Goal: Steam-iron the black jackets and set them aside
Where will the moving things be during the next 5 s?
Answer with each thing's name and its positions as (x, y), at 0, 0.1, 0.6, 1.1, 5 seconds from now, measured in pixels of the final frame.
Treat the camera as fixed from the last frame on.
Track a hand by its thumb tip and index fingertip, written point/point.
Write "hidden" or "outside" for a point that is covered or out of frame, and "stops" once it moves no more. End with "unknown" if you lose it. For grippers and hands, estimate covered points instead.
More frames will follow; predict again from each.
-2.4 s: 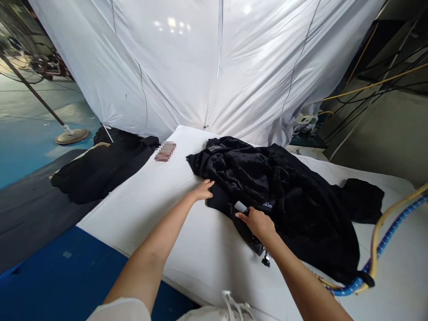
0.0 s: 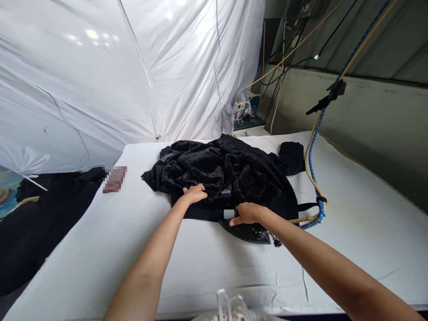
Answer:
black fleece-lined jacket: (226, 178) (227, 178) (220, 179) (216, 179) (222, 169)
steam iron with hose: (246, 228) (248, 230) (247, 228) (289, 235) (337, 201)
left hand: (204, 196)/(205, 192) (209, 196)/(206, 191) (205, 192)/(203, 191) (219, 193)/(217, 183) (193, 182)/(189, 173)
right hand: (230, 224)/(238, 218) (232, 227)/(240, 221) (230, 218)/(240, 215) (270, 218)/(280, 219) (285, 167)/(281, 163)

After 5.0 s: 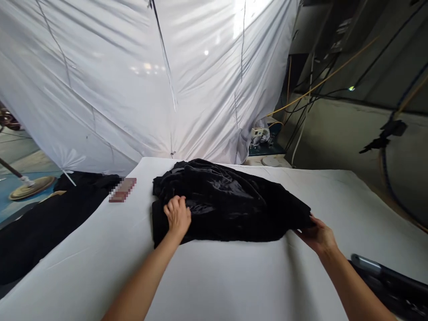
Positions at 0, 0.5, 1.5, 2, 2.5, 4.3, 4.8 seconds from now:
black fleece-lined jacket: (224, 202) (226, 224) (232, 215) (228, 218) (221, 222) (228, 227) (228, 227)
steam iron with hose: (391, 287) (391, 287) (391, 287) (391, 287) (391, 287) hidden (336, 299)
left hand: (189, 211)/(188, 199) (183, 241)/(198, 230) (211, 210)/(202, 200) (161, 228)/(165, 225) (150, 238)/(155, 236) (292, 303)/(274, 261) (238, 272)/(233, 265)
right hand: (304, 214)/(298, 207) (320, 254)/(324, 252) (279, 192)/(293, 190) (302, 242)/(294, 228) unknown

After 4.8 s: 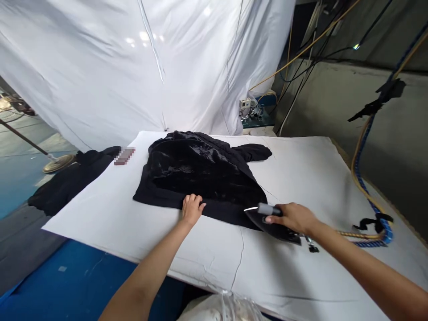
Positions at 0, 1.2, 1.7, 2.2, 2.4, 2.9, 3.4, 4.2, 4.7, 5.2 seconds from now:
black fleece-lined jacket: (201, 178) (201, 178) (192, 171) (189, 170) (189, 168) (184, 172) (184, 170) (177, 172) (183, 170) (180, 170)
steam iron with hose: (278, 225) (225, 207) (206, 204) (186, 200) (179, 200) (169, 199) (166, 191) (165, 197) (166, 199) (164, 194)
left hand: (205, 204)/(203, 201) (183, 201)/(183, 191) (162, 196)/(167, 188) (143, 177)/(147, 174) (149, 179)/(156, 173) (145, 177)/(150, 166) (142, 177)/(148, 168) (141, 177)/(144, 172) (151, 171)/(160, 170) (148, 170)/(147, 165)
right hand: (268, 215)/(277, 215) (204, 202)/(216, 198) (178, 198)/(193, 193) (155, 193)/(170, 188) (150, 192)/(164, 189) (143, 185)/(157, 185) (143, 173)/(158, 176) (140, 184)/(152, 182) (143, 184)/(154, 185) (144, 176)/(155, 179)

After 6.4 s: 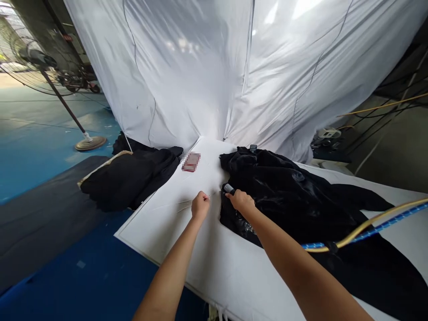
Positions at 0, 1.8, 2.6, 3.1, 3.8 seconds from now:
black fleece-lined jacket: (301, 207) (303, 217) (298, 218) (294, 216) (293, 220)
steam iron with hose: (239, 214) (259, 242) (305, 273) (376, 300) (350, 290)
left hand: (208, 198)/(208, 199) (221, 220)/(218, 212) (224, 216)/(227, 211) (270, 239)/(274, 235) (278, 233)/(282, 230)
right hand: (226, 193)/(235, 197) (249, 228)/(258, 228) (299, 262)/(306, 259) (373, 284)/(375, 280) (361, 284)/(362, 278)

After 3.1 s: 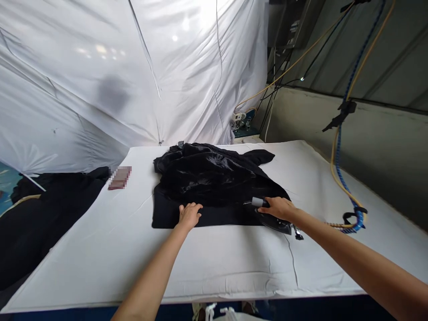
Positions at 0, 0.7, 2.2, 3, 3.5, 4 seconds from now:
black fleece-lined jacket: (214, 185) (214, 189) (219, 185) (226, 190) (236, 183) (215, 164)
steam iron with hose: (273, 217) (265, 217) (284, 213) (319, 194) stops
left hand: (199, 213)/(203, 208) (203, 205)/(207, 201) (214, 201)/(219, 201) (200, 227)/(208, 214) (191, 202)/(194, 199) (209, 187)/(202, 170)
right hand: (257, 208)/(263, 204) (250, 212)/(257, 208) (268, 209)/(272, 206) (284, 183)/(281, 179) (274, 162)/(268, 162) (246, 167)/(245, 156)

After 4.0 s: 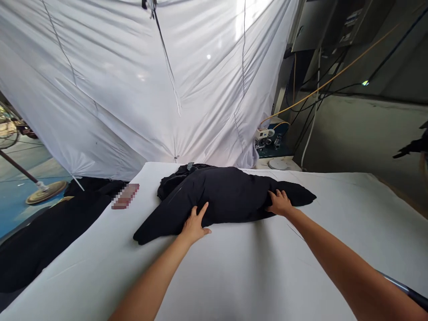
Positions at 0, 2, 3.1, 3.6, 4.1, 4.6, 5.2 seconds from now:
black fleece-lined jacket: (224, 196) (244, 245) (263, 264) (260, 251) (255, 259) (262, 259) (267, 253)
left hand: (209, 231)/(205, 205) (169, 218)/(163, 212) (212, 218)/(213, 204) (200, 190)/(199, 189) (220, 217)/(221, 201) (210, 228)/(219, 223) (206, 210)/(204, 197)
right hand: (266, 209)/(267, 191) (262, 190)/(264, 184) (305, 218)/(304, 202) (290, 186)/(289, 176) (293, 211)/(286, 196) unknown

